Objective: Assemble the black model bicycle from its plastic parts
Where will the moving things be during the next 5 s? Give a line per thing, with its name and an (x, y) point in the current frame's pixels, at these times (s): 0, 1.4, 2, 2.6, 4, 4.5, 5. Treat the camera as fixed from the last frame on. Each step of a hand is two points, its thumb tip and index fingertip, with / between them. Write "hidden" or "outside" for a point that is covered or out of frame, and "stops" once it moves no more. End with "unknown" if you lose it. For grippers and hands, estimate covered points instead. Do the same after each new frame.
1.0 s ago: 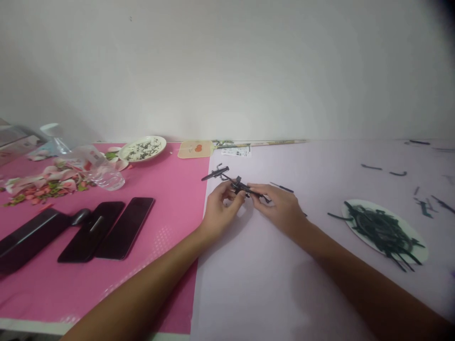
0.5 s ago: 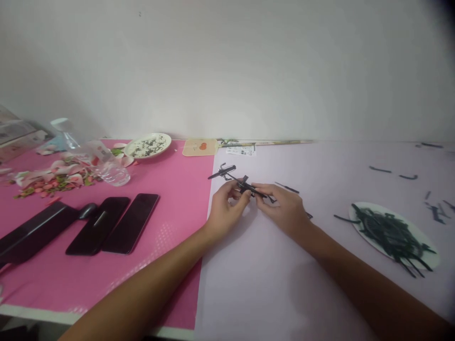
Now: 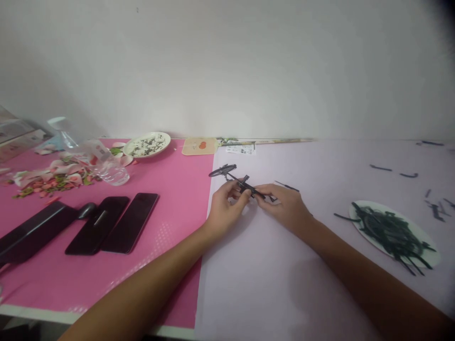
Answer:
black model bicycle: (240, 183) (241, 175) (237, 175) (243, 175) (248, 176) stops
left hand: (251, 190)/(248, 184) (251, 188)/(251, 187) (247, 186)/(243, 187) (255, 195)/(249, 187) (246, 200)/(253, 198) stops
right hand: (259, 196)/(254, 193) (256, 192)/(257, 193) (260, 194)/(260, 185) (259, 194)/(254, 192) (256, 195)/(256, 195) stops

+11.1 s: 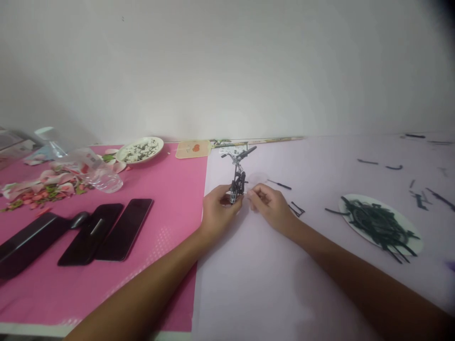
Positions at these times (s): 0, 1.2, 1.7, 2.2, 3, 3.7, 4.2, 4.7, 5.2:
black model bicycle: (238, 176) (243, 176) (242, 176) (244, 177) (247, 179) (241, 177) (239, 176) stops
left hand: (242, 198)/(241, 193) (243, 199)/(244, 194) (244, 198)/(244, 194) (252, 203)/(247, 185) (246, 198)/(250, 192) (240, 195)/(241, 189) (239, 194)/(240, 190) stops
right hand: (249, 192)/(253, 203) (251, 191)/(254, 206) (249, 193)/(250, 201) (253, 187)/(253, 193) (255, 187)/(254, 193) (251, 189)/(251, 192) (249, 193)/(248, 188) (252, 196)/(247, 196) (249, 196)/(242, 194)

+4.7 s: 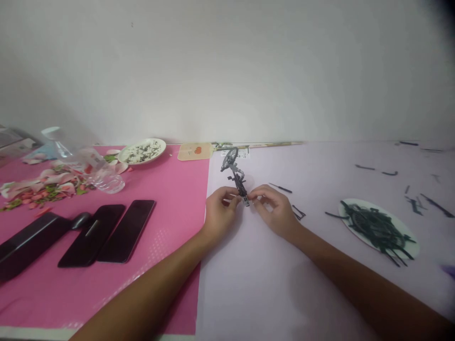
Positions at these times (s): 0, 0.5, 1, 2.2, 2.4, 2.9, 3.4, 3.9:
black model bicycle: (238, 178) (238, 179) (237, 178) (246, 169) (240, 173) (235, 176) stops
left hand: (239, 197)/(240, 194) (238, 196)/(240, 193) (239, 197)/(239, 193) (242, 188)/(232, 186) (242, 188)/(236, 184) (242, 187)/(236, 186) (239, 188)/(235, 181) (238, 187)/(237, 179)
right hand: (254, 199)/(249, 199) (251, 199)/(245, 197) (249, 205)/(244, 196) (261, 182)/(259, 181) (257, 185)/(255, 183) (254, 189)/(251, 187) stops

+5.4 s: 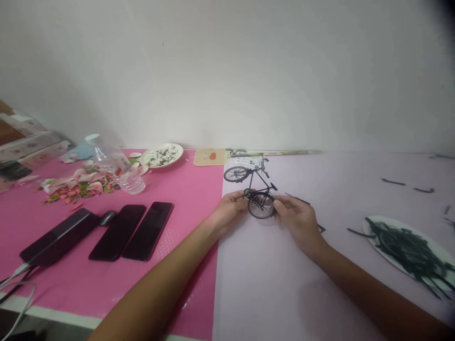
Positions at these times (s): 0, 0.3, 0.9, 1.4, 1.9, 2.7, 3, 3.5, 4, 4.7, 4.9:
black model bicycle: (254, 187) (253, 187) (258, 189) (259, 190) (260, 190) (261, 191) (262, 191) (260, 190) (257, 183) (255, 186) (255, 186)
left hand: (254, 198)/(257, 192) (255, 200)/(256, 196) (259, 202)/(260, 198) (262, 198)/(262, 199) (262, 200)/(261, 197) (264, 201)/(262, 197) (266, 202)/(262, 198) (262, 198)/(254, 192) (259, 198)/(251, 187) (254, 191)/(252, 186) (244, 184)/(255, 186)
right hand: (273, 201)/(270, 198) (273, 201)/(269, 198) (275, 198)/(270, 199) (274, 196)/(270, 203) (268, 203)/(263, 205) (269, 201)/(265, 207) (269, 201)/(264, 208) (270, 199)/(268, 205) (274, 197)/(273, 194) stops

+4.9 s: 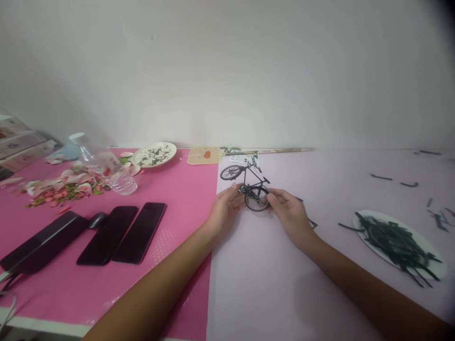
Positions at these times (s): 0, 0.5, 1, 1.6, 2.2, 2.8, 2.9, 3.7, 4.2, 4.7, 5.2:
black model bicycle: (249, 184) (248, 184) (247, 185) (249, 183) (246, 183) (244, 183) (244, 183) (263, 192) (257, 190) (232, 179) (229, 177)
left hand: (237, 182)/(248, 184) (241, 186)/(250, 187) (239, 186)/(246, 186) (232, 182)/(245, 186) (259, 201)/(256, 197) (251, 195)/(249, 196) (250, 195)/(249, 195) (262, 208)/(259, 213) (260, 204)/(256, 206) (238, 189)/(236, 193) (237, 187)/(235, 189)
right hand: (267, 194)/(266, 191) (267, 194)/(265, 191) (265, 195)/(264, 192) (268, 194)/(265, 191) (266, 197)/(264, 193) (262, 197)/(262, 201) (262, 198)/(262, 200) (266, 199)/(265, 203) (277, 191)/(268, 193) (294, 180)/(292, 184) (287, 201)/(289, 207)

